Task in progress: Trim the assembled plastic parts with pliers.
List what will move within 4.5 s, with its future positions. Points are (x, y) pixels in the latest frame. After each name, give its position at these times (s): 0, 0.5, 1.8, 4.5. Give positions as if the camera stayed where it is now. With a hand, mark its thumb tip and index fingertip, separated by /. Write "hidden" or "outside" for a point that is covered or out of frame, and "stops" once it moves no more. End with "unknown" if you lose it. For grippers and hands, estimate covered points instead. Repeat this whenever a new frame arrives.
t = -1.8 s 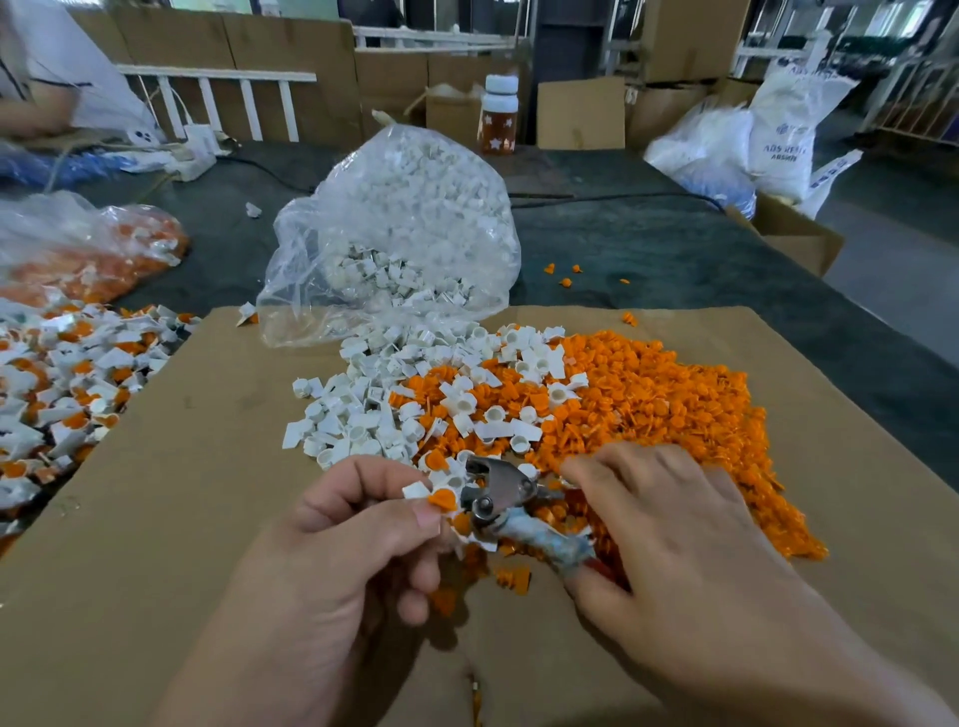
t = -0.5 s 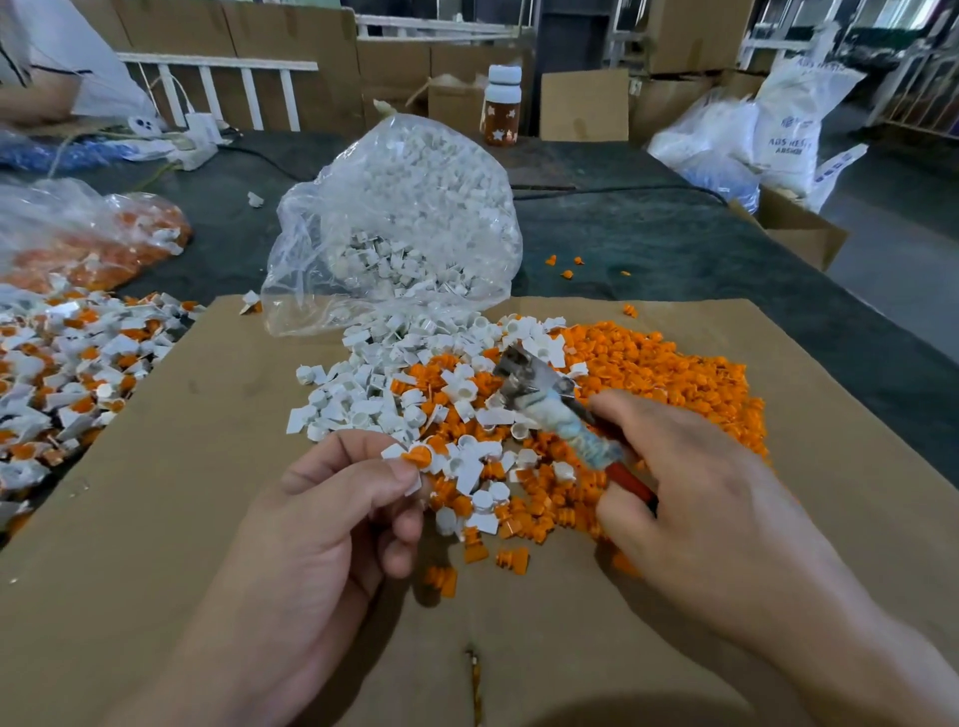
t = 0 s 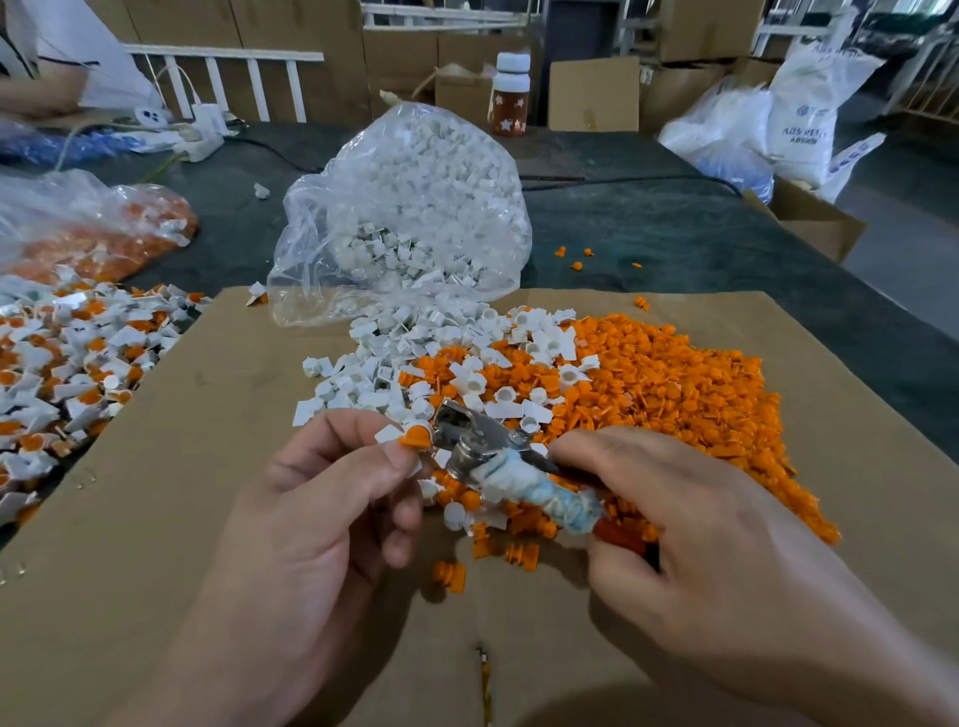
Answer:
red-handled pliers with cloth wrap: (527, 480) (527, 492) (544, 481) (533, 450)
assembled white and orange plastic piece: (409, 436) (418, 445) (461, 494) hidden
left hand: (432, 489)/(407, 462) (418, 476)/(412, 464) (460, 522)/(449, 514) (281, 376)/(311, 386)
right hand: (594, 533)/(525, 441) (592, 548)/(527, 459) (547, 523)/(578, 459) (446, 629)/(441, 573)

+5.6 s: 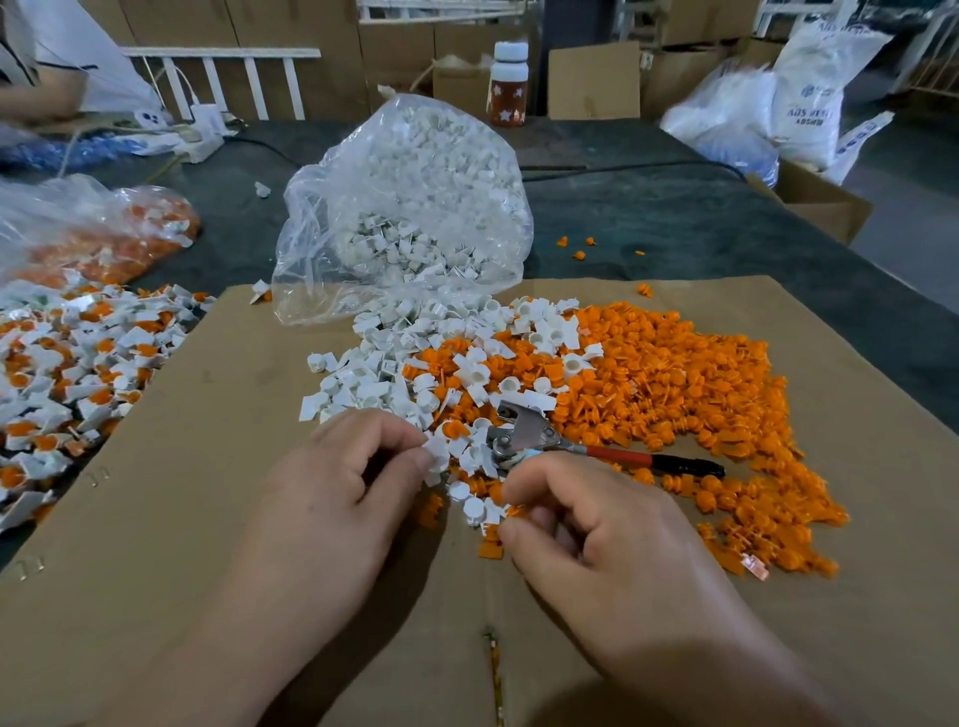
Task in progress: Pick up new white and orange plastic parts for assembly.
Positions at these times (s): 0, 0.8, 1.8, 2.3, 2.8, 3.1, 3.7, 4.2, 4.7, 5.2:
red-handled pliers with cloth wrap: (548, 444) (548, 444) (548, 444) (548, 444) (548, 444) (548, 444) (548, 444) (540, 455) (541, 460) (573, 400)
white plastic part: (435, 450) (486, 465) (490, 479) (500, 488) (496, 497) (486, 491) (487, 482) (459, 473) (443, 456) (431, 425)
orange plastic part: (512, 511) (524, 465) (516, 499) (524, 496) (518, 507) (512, 502) (515, 492) (486, 484) (469, 465) (456, 430)
left hand: (427, 446)/(430, 462) (474, 482)/(476, 463) (501, 507)/(490, 478) (519, 532)/(496, 497) (528, 545)/(515, 518) (506, 529)/(502, 510) (533, 540)/(501, 504) (498, 495)/(476, 495) (467, 485)/(462, 471) (464, 461)/(451, 439)
right hand: (490, 528)/(494, 491) (531, 498)/(518, 450) (531, 499)/(517, 503) (539, 494)/(516, 456) (526, 508)/(492, 465) (521, 510)/(496, 469) (515, 501)/(493, 475) (566, 475)/(563, 414) (560, 521)/(577, 410) (591, 452)/(600, 407)

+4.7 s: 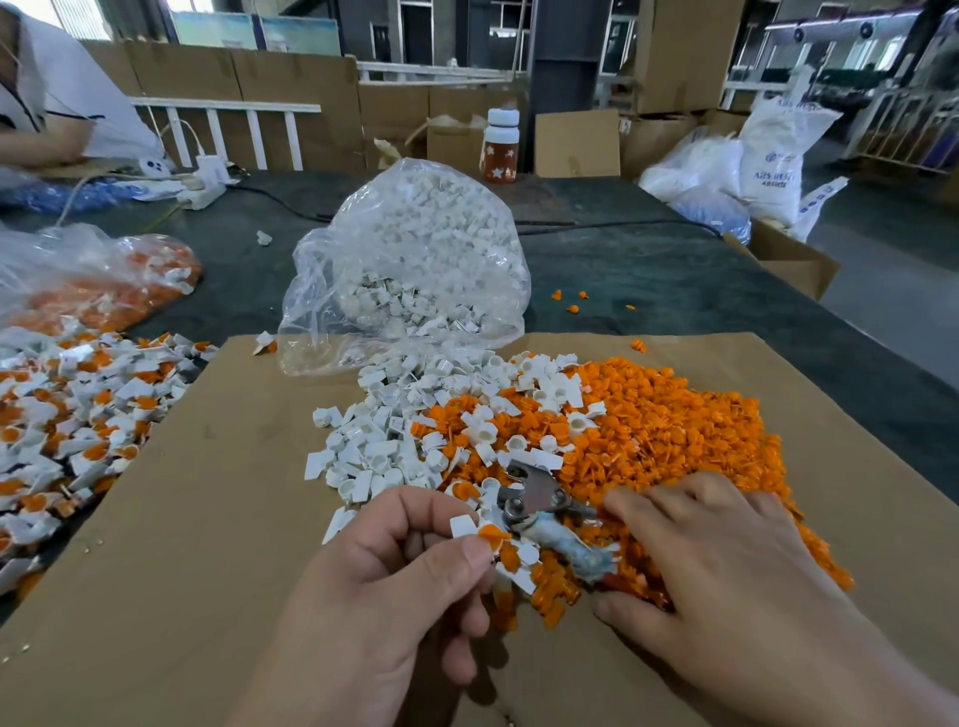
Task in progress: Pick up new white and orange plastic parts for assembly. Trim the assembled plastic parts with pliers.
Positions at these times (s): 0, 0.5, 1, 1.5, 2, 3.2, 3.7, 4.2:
red-handled pliers with cloth wrap: (554, 525) (588, 466) (561, 533) (564, 534) (563, 552) (563, 542) (572, 516) (576, 504)
white plastic part: (466, 528) (455, 497) (436, 487) (442, 500) (448, 507) (399, 484) (489, 560) (524, 584)
orange plastic part: (491, 537) (480, 502) (459, 492) (468, 508) (472, 518) (420, 493) (509, 572) (521, 556)
left hand: (491, 558)/(484, 543) (489, 534)/(474, 510) (476, 547)/(440, 487) (473, 547)/(445, 503) (467, 548)/(460, 526) (413, 504)/(421, 505) (502, 584)/(508, 592) (527, 593)/(518, 551)
right hand: (576, 589)/(586, 472) (609, 520)/(612, 472) (594, 584)/(564, 506) (601, 585)/(571, 493) (598, 604)/(561, 504) (567, 588)/(583, 528) (563, 553)/(582, 496) (543, 590)/(544, 598)

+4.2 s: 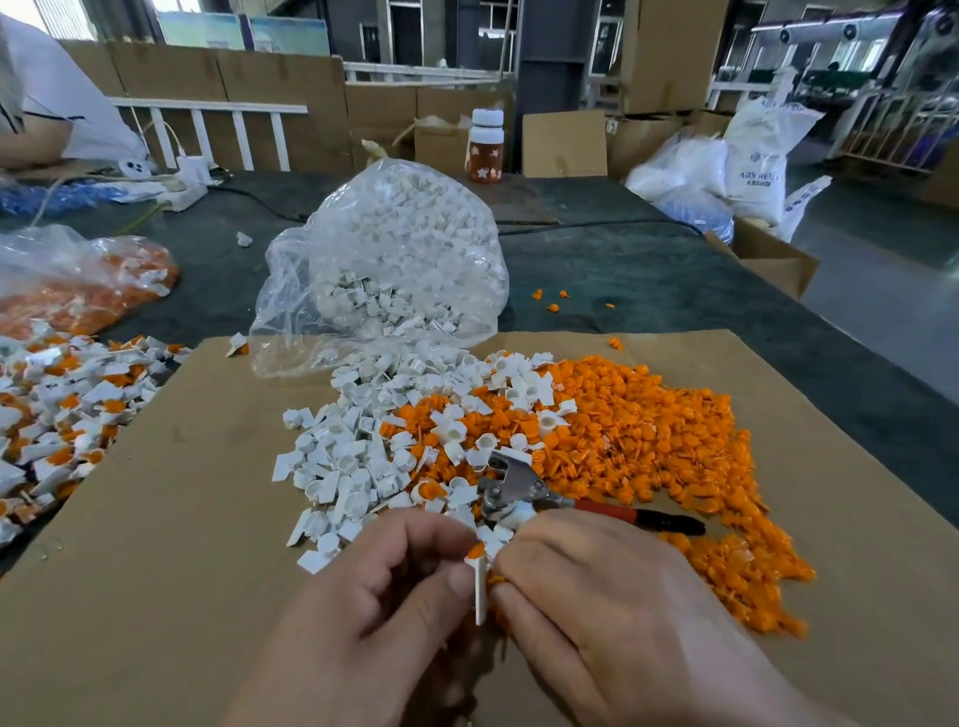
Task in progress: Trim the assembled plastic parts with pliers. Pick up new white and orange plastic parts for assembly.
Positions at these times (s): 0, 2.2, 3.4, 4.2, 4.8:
white plastic part: hidden hidden (387, 553) (472, 570) (477, 590)
orange plastic part: hidden hidden (487, 564) (503, 545) (496, 556)
left hand: (475, 590)/(476, 548) (301, 447)/(304, 455) (399, 566)/(403, 555) (442, 559)/(458, 539) (452, 568)/(457, 533)
right hand: (496, 587)/(501, 595) (472, 618)/(488, 528) (490, 575)/(483, 564) (490, 566)/(480, 524) (483, 571)/(471, 537)

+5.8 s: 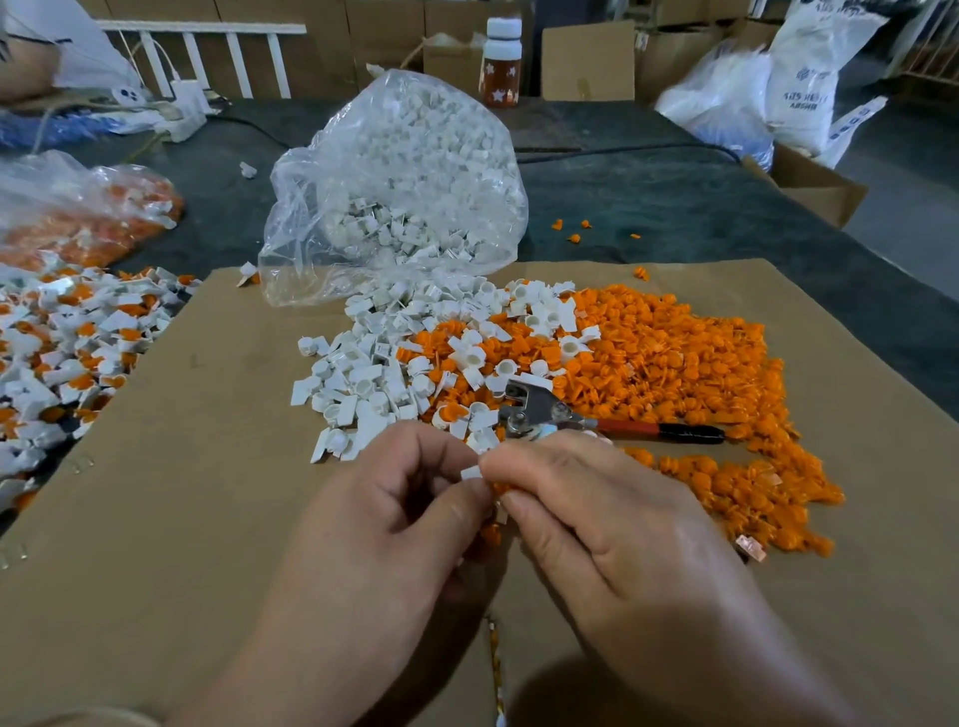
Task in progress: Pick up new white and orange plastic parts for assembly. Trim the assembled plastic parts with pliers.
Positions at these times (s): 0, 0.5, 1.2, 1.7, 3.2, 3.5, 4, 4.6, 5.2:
red-handled pliers with cloth wrap: (557, 420) (557, 420) (557, 420) (557, 420) (557, 420) (560, 429) (568, 442) (540, 458) (539, 466)
white plastic part: (472, 474) (480, 478) (483, 486) (481, 476) (497, 497) (467, 464) (426, 434) (407, 416) (412, 418)
orange plastic part: (499, 487) (507, 489) (503, 495) (502, 482) (523, 516) (493, 478) (445, 444) (432, 422) (439, 427)
left hand: (491, 484)/(496, 480) (494, 488)/(496, 482) (504, 526)/(497, 470) (531, 499)/(491, 450) (523, 543)/(512, 487) (500, 528)/(488, 485) (451, 495)/(443, 451) (452, 467)/(429, 444) (440, 449)/(431, 445)
right hand: (502, 495)/(467, 456) (507, 495)/(483, 480) (509, 518)/(496, 510) (516, 487)/(504, 489) (521, 491)/(491, 467) (574, 436)/(569, 370) (601, 485)/(585, 396) (558, 489)/(550, 429) (567, 499)/(548, 425)

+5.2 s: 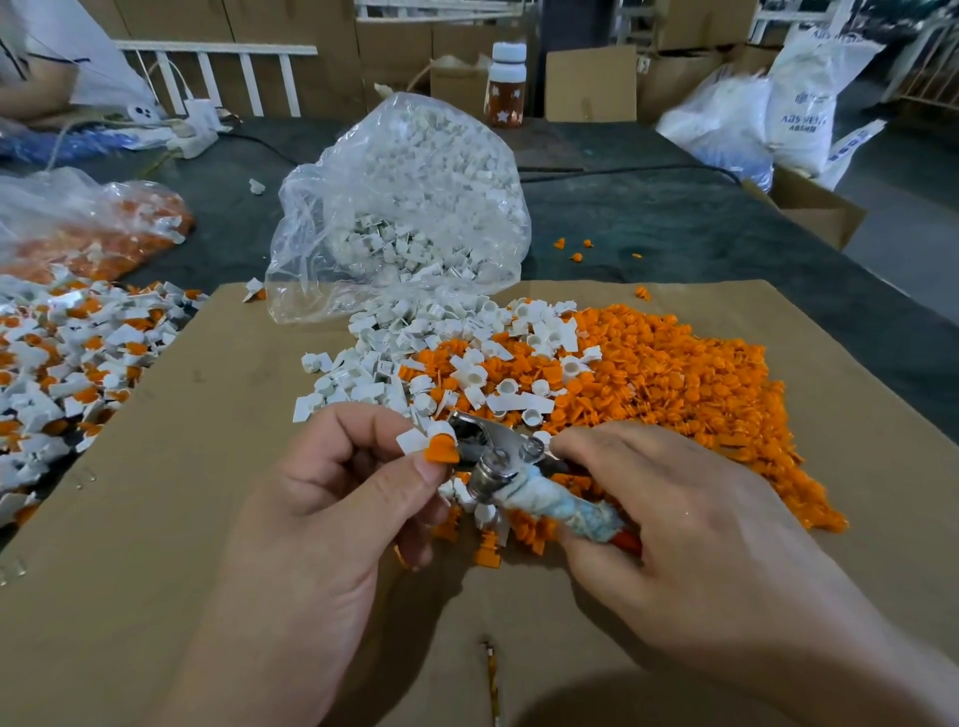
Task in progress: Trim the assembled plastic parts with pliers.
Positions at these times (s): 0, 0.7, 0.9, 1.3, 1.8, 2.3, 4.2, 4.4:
red-handled pliers with cloth wrap: (539, 489) (540, 491) (541, 491) (546, 493) (556, 512) (548, 502) (566, 449) (566, 449)
white plastic part: (414, 441) (414, 444) (416, 446) (431, 448) (448, 457) (403, 439) (500, 510) hidden
orange plastic part: (441, 450) (440, 451) (444, 455) (457, 457) (474, 470) (430, 446) (515, 520) hidden
left hand: (441, 472)/(432, 468) (447, 489)/(431, 466) (438, 480)/(431, 475) (459, 485)/(445, 470) (458, 496)/(458, 479) (420, 470)/(418, 462) unknown
right hand: (567, 524)/(548, 447) (572, 523)/(550, 448) (572, 523)/(545, 445) (574, 526)/(546, 449) (559, 532)/(600, 526) (530, 537)/(558, 491) (494, 517)/(496, 529) unknown

